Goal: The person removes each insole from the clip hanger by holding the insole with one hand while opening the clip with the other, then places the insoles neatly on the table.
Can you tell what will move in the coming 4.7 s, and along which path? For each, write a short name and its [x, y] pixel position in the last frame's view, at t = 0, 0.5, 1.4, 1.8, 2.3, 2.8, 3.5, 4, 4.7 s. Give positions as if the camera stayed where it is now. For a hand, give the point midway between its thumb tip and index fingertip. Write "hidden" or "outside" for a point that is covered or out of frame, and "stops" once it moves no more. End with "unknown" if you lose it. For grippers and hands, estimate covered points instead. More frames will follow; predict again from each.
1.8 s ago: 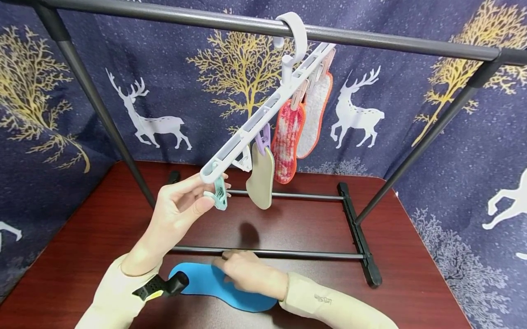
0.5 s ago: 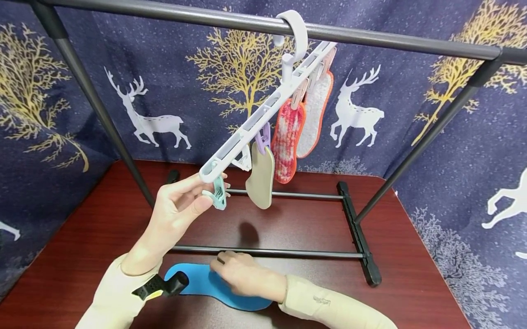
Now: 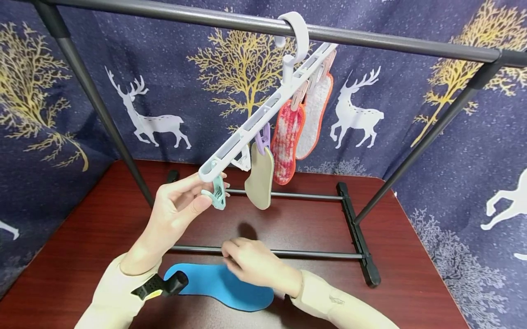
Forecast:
left hand: [215, 184] [214, 184] [215, 183] [214, 184] [214, 184] [214, 184] [213, 189] [209, 189] [222, 194]
right hand: [224, 261] [235, 242] [261, 215] [269, 203] [264, 190] stops

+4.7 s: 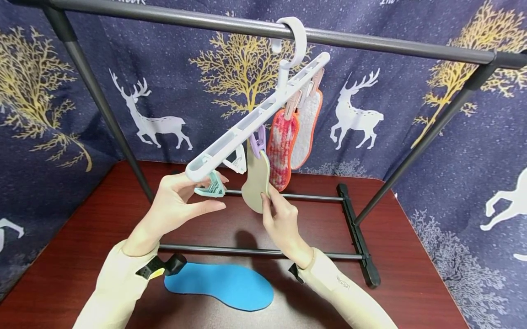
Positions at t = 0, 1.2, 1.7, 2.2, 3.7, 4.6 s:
left hand: [222, 193] [222, 169] [225, 160] [233, 153] unknown

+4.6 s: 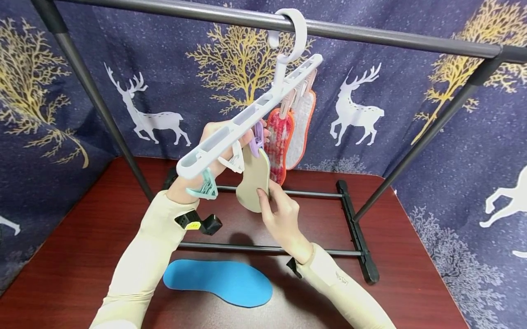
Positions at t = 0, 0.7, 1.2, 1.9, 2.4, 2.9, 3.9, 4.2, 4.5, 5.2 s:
beige insole: [254, 179] [255, 180] [256, 185] [260, 188] [258, 191] [256, 192] [256, 201] [255, 201] [256, 203] [257, 207]
right hand: [258, 187] [262, 184] [264, 187] [269, 189] [268, 191] [266, 193] [266, 196] [265, 196] [265, 196] [265, 201]

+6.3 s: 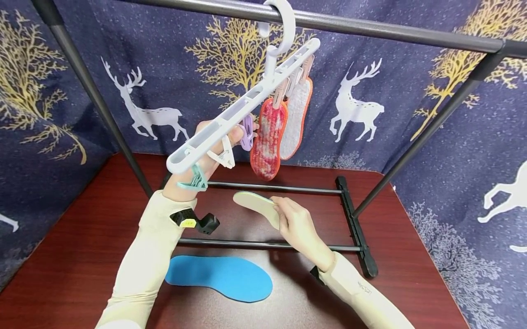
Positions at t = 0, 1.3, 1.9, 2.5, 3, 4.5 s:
beige insole: [265, 207] [271, 211] [274, 213] [276, 219] [278, 222] [286, 235]
right hand: [272, 204] [278, 208] [280, 211] [281, 214] [284, 217] [290, 231]

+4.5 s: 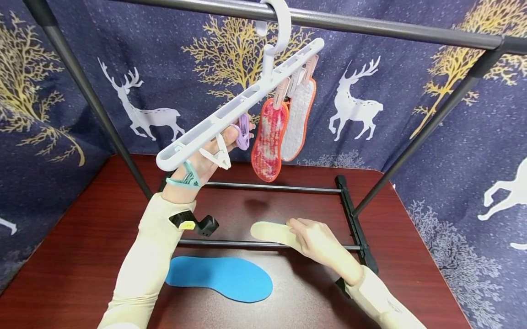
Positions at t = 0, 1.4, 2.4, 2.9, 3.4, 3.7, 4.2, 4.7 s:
beige insole: [286, 235] [294, 250] [301, 257] [303, 261] [307, 268] [310, 271] [312, 274] [315, 276]
right hand: [289, 230] [295, 246] [299, 252] [302, 255] [306, 261] [307, 263] [307, 263] [307, 259]

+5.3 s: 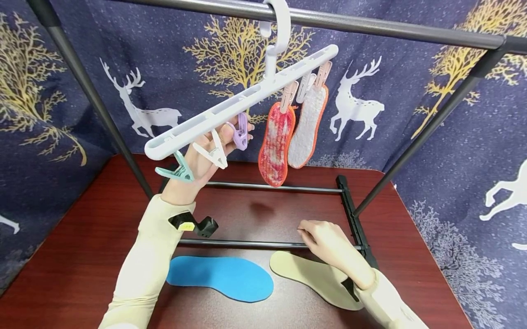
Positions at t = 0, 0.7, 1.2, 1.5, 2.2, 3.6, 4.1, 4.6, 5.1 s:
left hand: [235, 118] [232, 128] [230, 131] [228, 133] [233, 129] [233, 128] [234, 126] [238, 119] [236, 117]
right hand: [299, 235] [288, 212] [288, 208] [288, 204] [288, 190] [290, 180] [290, 177] [288, 165] [281, 156]

